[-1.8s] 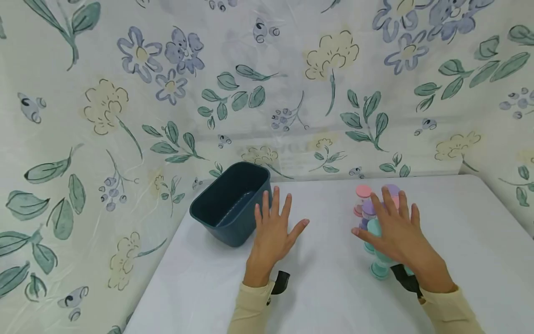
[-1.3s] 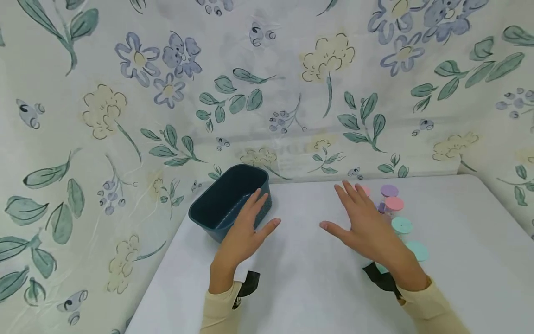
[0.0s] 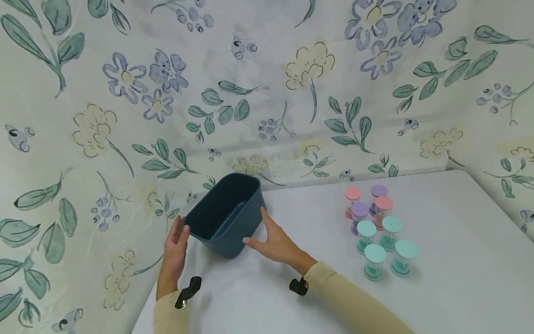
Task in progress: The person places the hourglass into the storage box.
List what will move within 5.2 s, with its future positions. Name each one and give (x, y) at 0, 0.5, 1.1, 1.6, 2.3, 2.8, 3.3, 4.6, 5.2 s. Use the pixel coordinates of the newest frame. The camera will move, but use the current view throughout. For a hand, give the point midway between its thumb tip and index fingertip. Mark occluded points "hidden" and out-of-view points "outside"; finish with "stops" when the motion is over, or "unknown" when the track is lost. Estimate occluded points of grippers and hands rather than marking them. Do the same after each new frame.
dark teal storage box: (226, 214) (225, 214) (228, 217) (233, 217) (246, 218) (256, 219) (267, 221) (298, 223) (302, 223)
left hand: (172, 218) (182, 219) (190, 225) (199, 226) (212, 228) (224, 231) (236, 234) (267, 234) (271, 234)
right hand: (241, 222) (234, 228) (229, 229) (234, 223) unknown

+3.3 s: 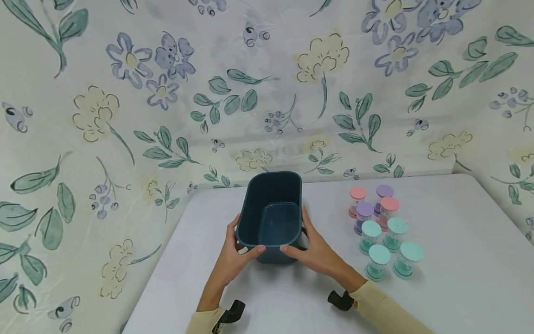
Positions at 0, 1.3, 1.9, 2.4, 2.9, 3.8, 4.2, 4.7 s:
dark teal storage box: (271, 216) (303, 220) (308, 221) stops
left hand: (239, 228) (271, 230) stops
right hand: (279, 223) (313, 227) (317, 227) (322, 220) (365, 209) (400, 239) (398, 248) (397, 248)

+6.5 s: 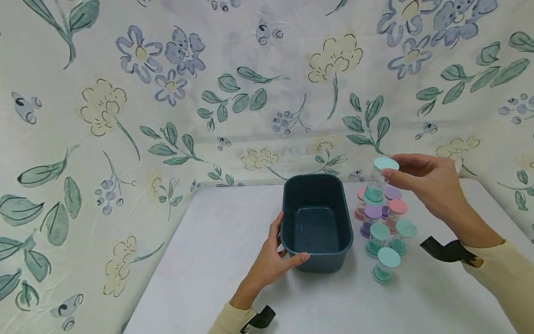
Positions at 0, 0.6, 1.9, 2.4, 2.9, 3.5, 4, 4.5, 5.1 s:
mint green hourglass: (380, 180) (341, 167) (302, 184) (299, 195) (299, 204) stops
right hand: (371, 166) (330, 153) (286, 173) (286, 188) (284, 195) (285, 199) (287, 199) (284, 189) (298, 170)

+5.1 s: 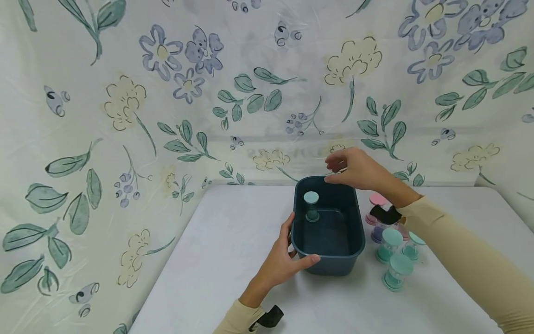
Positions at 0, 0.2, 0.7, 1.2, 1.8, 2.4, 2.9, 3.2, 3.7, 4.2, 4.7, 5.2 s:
mint green hourglass: (414, 245) (414, 245) (414, 245) (414, 245) (414, 245) (414, 248) (414, 249) (419, 247) (426, 237) (421, 218) (402, 201) (373, 189)
right hand: (312, 171) (331, 169) (379, 183) (408, 203) (403, 227) (402, 237) (401, 240) (407, 237) (413, 224) (409, 204) (392, 188) (360, 173)

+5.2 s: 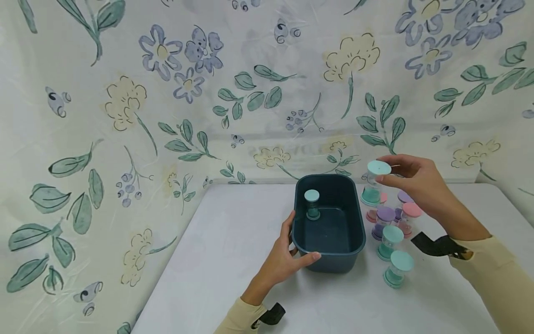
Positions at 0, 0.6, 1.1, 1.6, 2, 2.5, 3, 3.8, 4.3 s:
mint green hourglass: (375, 183) (341, 178) (323, 183) (315, 194) (312, 204) (311, 214) (310, 219) stops
right hand: (361, 168) (326, 164) (306, 173) (298, 184) (296, 195) (294, 205) (294, 210) (297, 211) (307, 188)

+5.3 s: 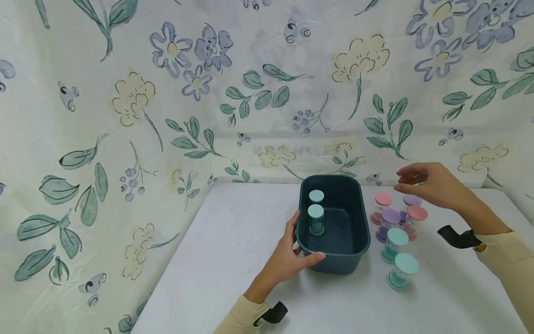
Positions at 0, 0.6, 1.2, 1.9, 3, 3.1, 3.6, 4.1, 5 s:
pink hourglass: (413, 222) (413, 222) (413, 222) (412, 222) (410, 178) (404, 173) (378, 165) (351, 170) (337, 193)
right hand: (379, 181) (397, 200) (398, 212) (403, 213) (399, 166) (394, 161) (366, 150) (338, 156) (323, 184)

